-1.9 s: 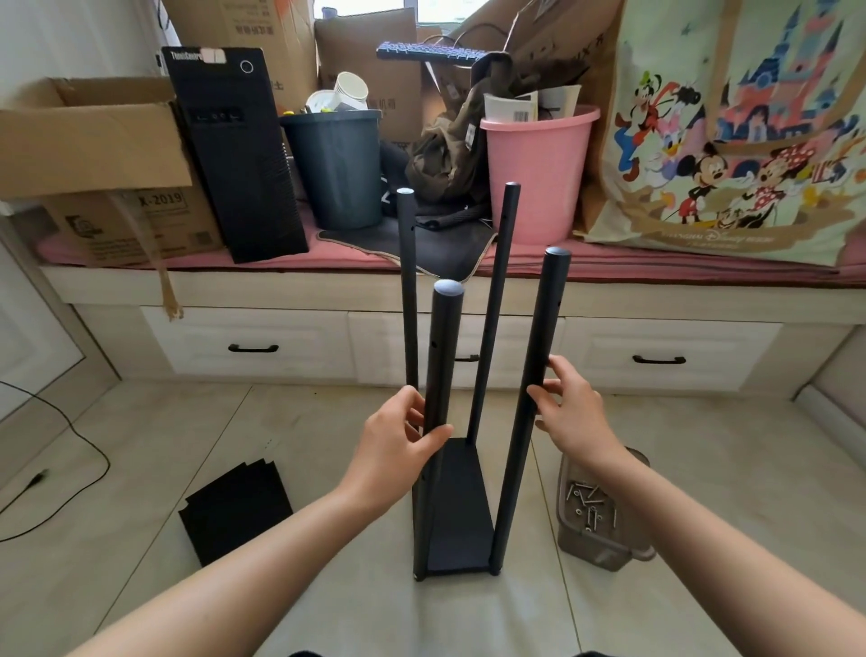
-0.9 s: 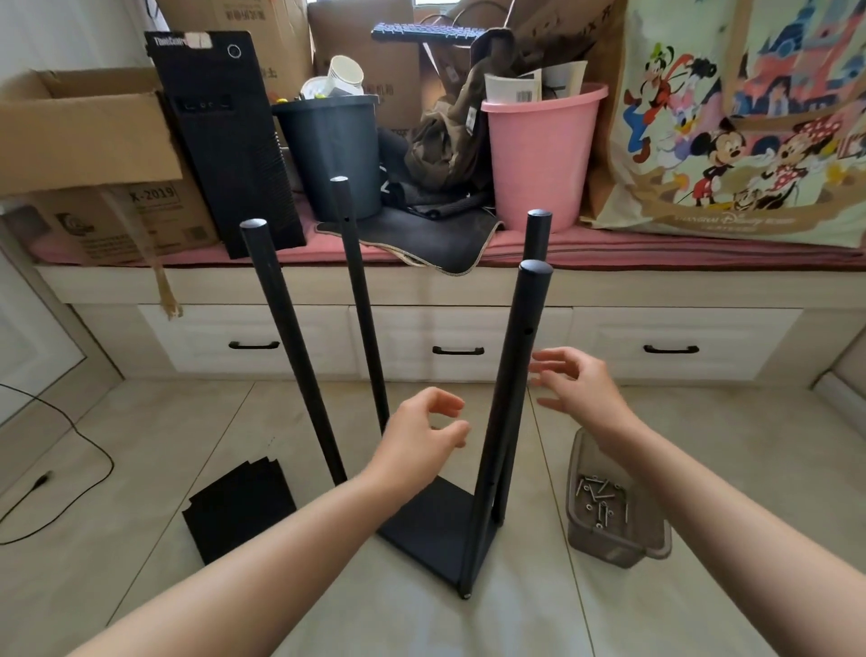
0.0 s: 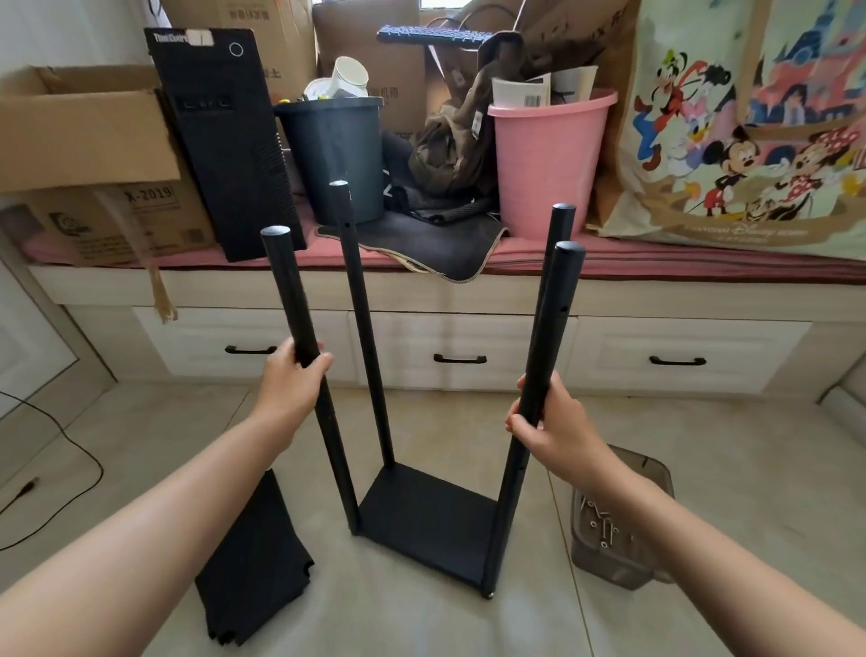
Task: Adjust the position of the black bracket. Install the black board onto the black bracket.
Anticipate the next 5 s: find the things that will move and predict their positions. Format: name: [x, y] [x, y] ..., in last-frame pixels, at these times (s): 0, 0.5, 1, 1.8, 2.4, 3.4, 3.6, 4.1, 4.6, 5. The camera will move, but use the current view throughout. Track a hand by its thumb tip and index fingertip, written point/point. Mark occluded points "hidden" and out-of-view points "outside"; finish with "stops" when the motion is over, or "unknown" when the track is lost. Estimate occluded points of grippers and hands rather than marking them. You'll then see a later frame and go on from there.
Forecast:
black four-post bracket: [426, 504] [446, 464] [448, 464] [433, 501] [433, 510] stops
black notched board: [250, 562] [250, 562] [250, 562] [250, 562] [250, 562] [183, 537] [184, 535] [169, 525] [13, 528] outside
left hand: [328, 351]/[325, 343] [379, 333]/[380, 355] [379, 325]/[375, 353] [358, 381]/[355, 411] [257, 512]/[264, 500] [229, 614]/[222, 609] [223, 618]/[222, 608] [217, 600]/[209, 608] [172, 579]/[187, 577] [87, 522]/[118, 519]
right hand: [509, 415]/[517, 392] [523, 344]/[531, 332] [514, 333]/[524, 322] [521, 384]/[531, 374] [396, 505]/[400, 509] [300, 578]/[306, 581] [295, 587]/[300, 583] [277, 567]/[293, 554] [249, 534]/[269, 503] [298, 492]/[305, 453]

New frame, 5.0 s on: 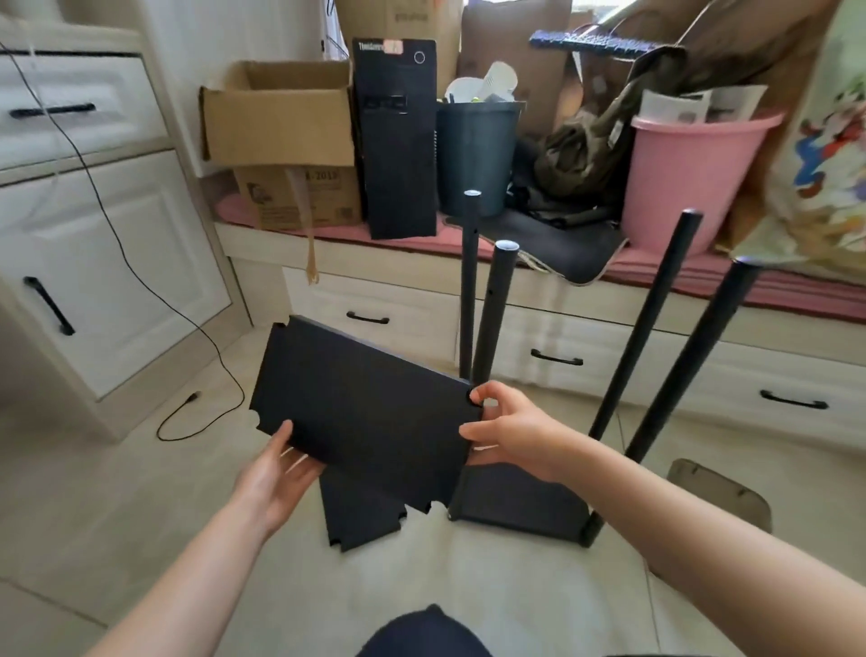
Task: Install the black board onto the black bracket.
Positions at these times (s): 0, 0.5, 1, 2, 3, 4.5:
black notched board: [368, 409] [480, 390] [546, 390] [597, 196] [596, 233] [586, 254]
left hand: [294, 425]/[307, 429] [393, 399]/[388, 382] [449, 393]/[446, 386] [488, 149]/[506, 161] [498, 197]/[508, 219] [498, 225]/[501, 248]
right hand: [461, 435]/[466, 406] [626, 395]/[622, 362] [709, 360]/[697, 352] [765, 183]/[761, 193] [712, 226]/[708, 227] [696, 243]/[692, 249]

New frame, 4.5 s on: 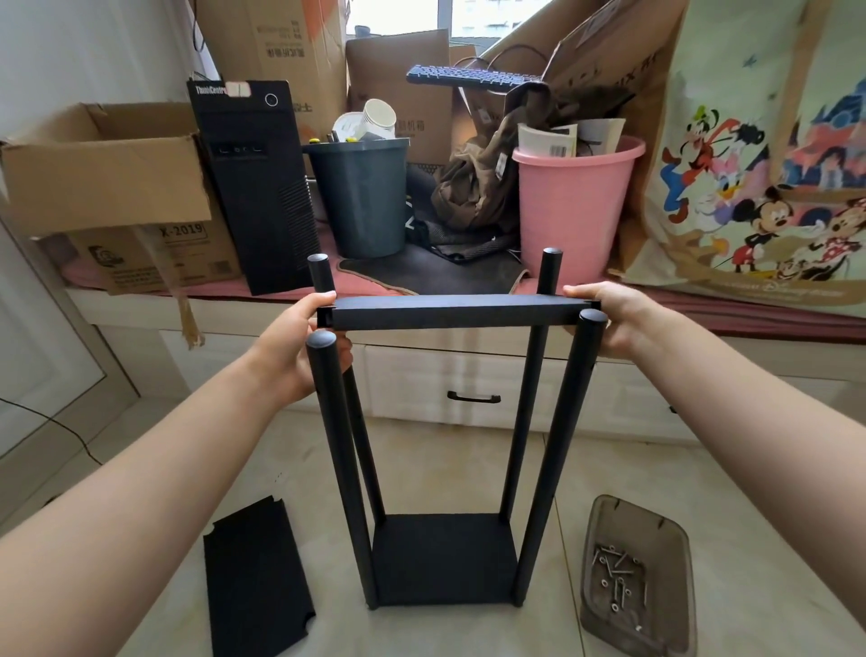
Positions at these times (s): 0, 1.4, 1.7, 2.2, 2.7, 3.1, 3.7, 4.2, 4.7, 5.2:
black notched board: [457, 310] [474, 329] [474, 329] [475, 339] [474, 339] [474, 340] [474, 343] [474, 362] [473, 381] [470, 398]
left hand: [341, 296]/[352, 320] [377, 386]/[366, 310] [365, 384]/[362, 316] [363, 383]/[362, 326] [299, 310]/[319, 320] [364, 304]/[367, 303] [372, 316]/[375, 303] [378, 331]/[362, 305] [378, 354]/[365, 317] [384, 373]/[375, 341]
right hand: [561, 294]/[556, 303] [579, 310]/[564, 322] [582, 312]/[567, 319] [581, 320]/[568, 325] [583, 318]/[567, 323] [582, 319]/[571, 326] [584, 324]/[571, 331] [587, 331]/[565, 342] [577, 361]/[564, 365] [571, 382]/[556, 384]

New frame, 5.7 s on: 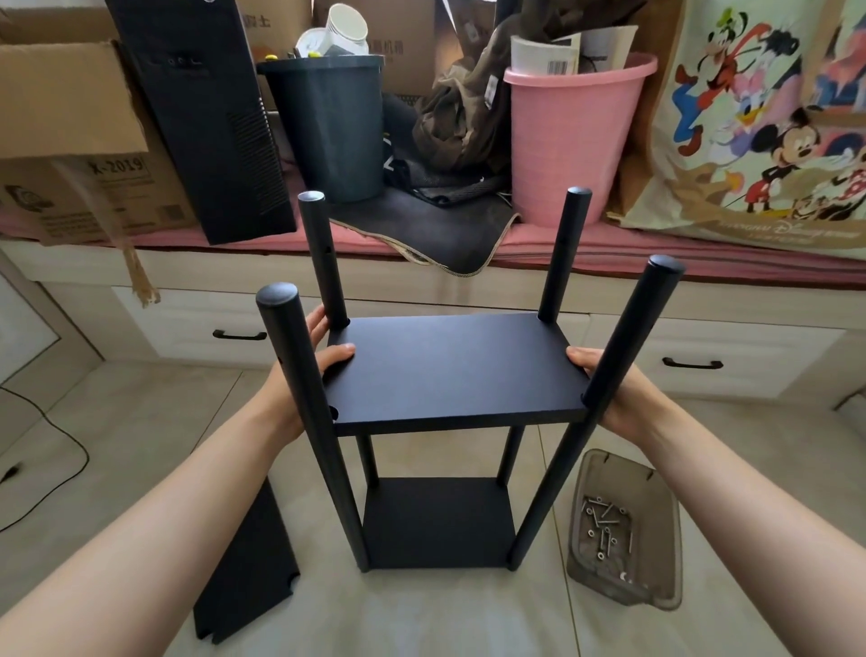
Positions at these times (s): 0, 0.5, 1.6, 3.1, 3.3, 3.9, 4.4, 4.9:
black notched board: [453, 368] [452, 386] [447, 412] stops
left hand: [358, 346]/[336, 303] [357, 361]/[337, 324] [352, 390]/[325, 344] [356, 401]/[343, 356] [363, 392]/[344, 352] stops
right hand: [563, 348]/[546, 354] [556, 366]/[539, 373] [544, 397]/[526, 395] [543, 403]/[526, 394] [543, 405]/[528, 397] [546, 411]/[528, 420] stops

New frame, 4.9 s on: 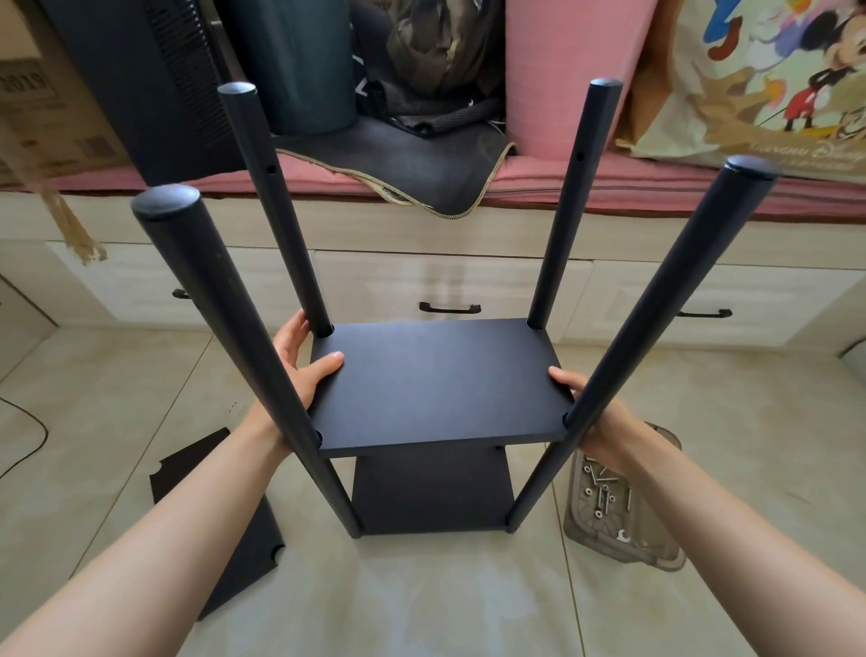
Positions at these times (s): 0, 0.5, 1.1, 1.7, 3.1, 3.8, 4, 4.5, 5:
black four-post bracket: [433, 486] [433, 486] [433, 486] [433, 486] [433, 486] [428, 513] [428, 536] [439, 607] [427, 627]
black notched board: [437, 382] [439, 382] [443, 384] [442, 382] [437, 384] [436, 397] [434, 409] [400, 438] [388, 429]
left hand: [338, 354]/[312, 307] [338, 351]/[311, 307] [342, 352]/[315, 307] [343, 352]/[315, 307] [339, 351]/[310, 307] [261, 377]/[280, 371] [232, 429]/[238, 405] [440, 579]/[425, 472] [505, 589]/[468, 465]
right hand: [544, 372]/[526, 383] [536, 330]/[533, 299] [534, 340]/[534, 333] [551, 366]/[553, 392] [546, 369]/[544, 386] [542, 399]/[548, 409] [547, 426]/[545, 435] [511, 488]/[501, 479] [477, 484]/[468, 476]

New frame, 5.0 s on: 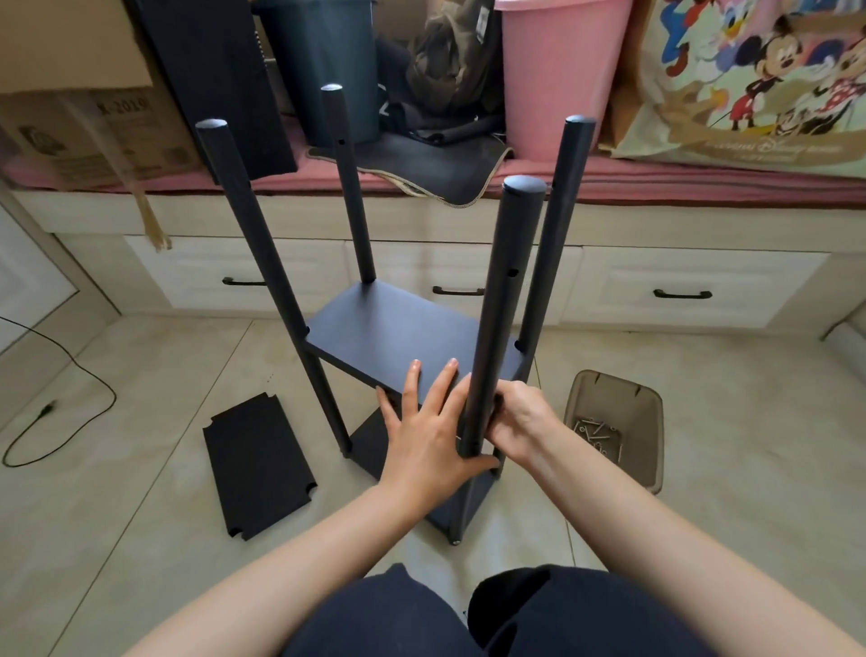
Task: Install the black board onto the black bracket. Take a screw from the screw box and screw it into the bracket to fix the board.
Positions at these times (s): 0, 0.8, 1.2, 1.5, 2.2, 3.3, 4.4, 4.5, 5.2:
black four-post bracket: [440, 499] [439, 484] [445, 465] stops
black notched board: [410, 345] [415, 341] [414, 335] [412, 331] [415, 334] [418, 334] [419, 338] [420, 337] [434, 341]
translucent plastic screw box: [613, 431] [613, 431] [613, 431] [613, 431] [613, 431] [616, 430] [555, 507] stops
left hand: [500, 460]/[471, 371] [474, 451]/[457, 365] [473, 450]/[458, 363] [470, 446]/[456, 361] [407, 389]/[394, 383] [433, 375]/[432, 373] [435, 375]/[437, 376] stops
right hand: [478, 388]/[472, 387] [478, 383]/[463, 376] [475, 380]/[465, 374] [473, 374]/[465, 373] [472, 371]/[471, 370] [580, 466]/[578, 457] [508, 554]/[504, 547] [514, 538]/[511, 534] [536, 499]/[521, 489]

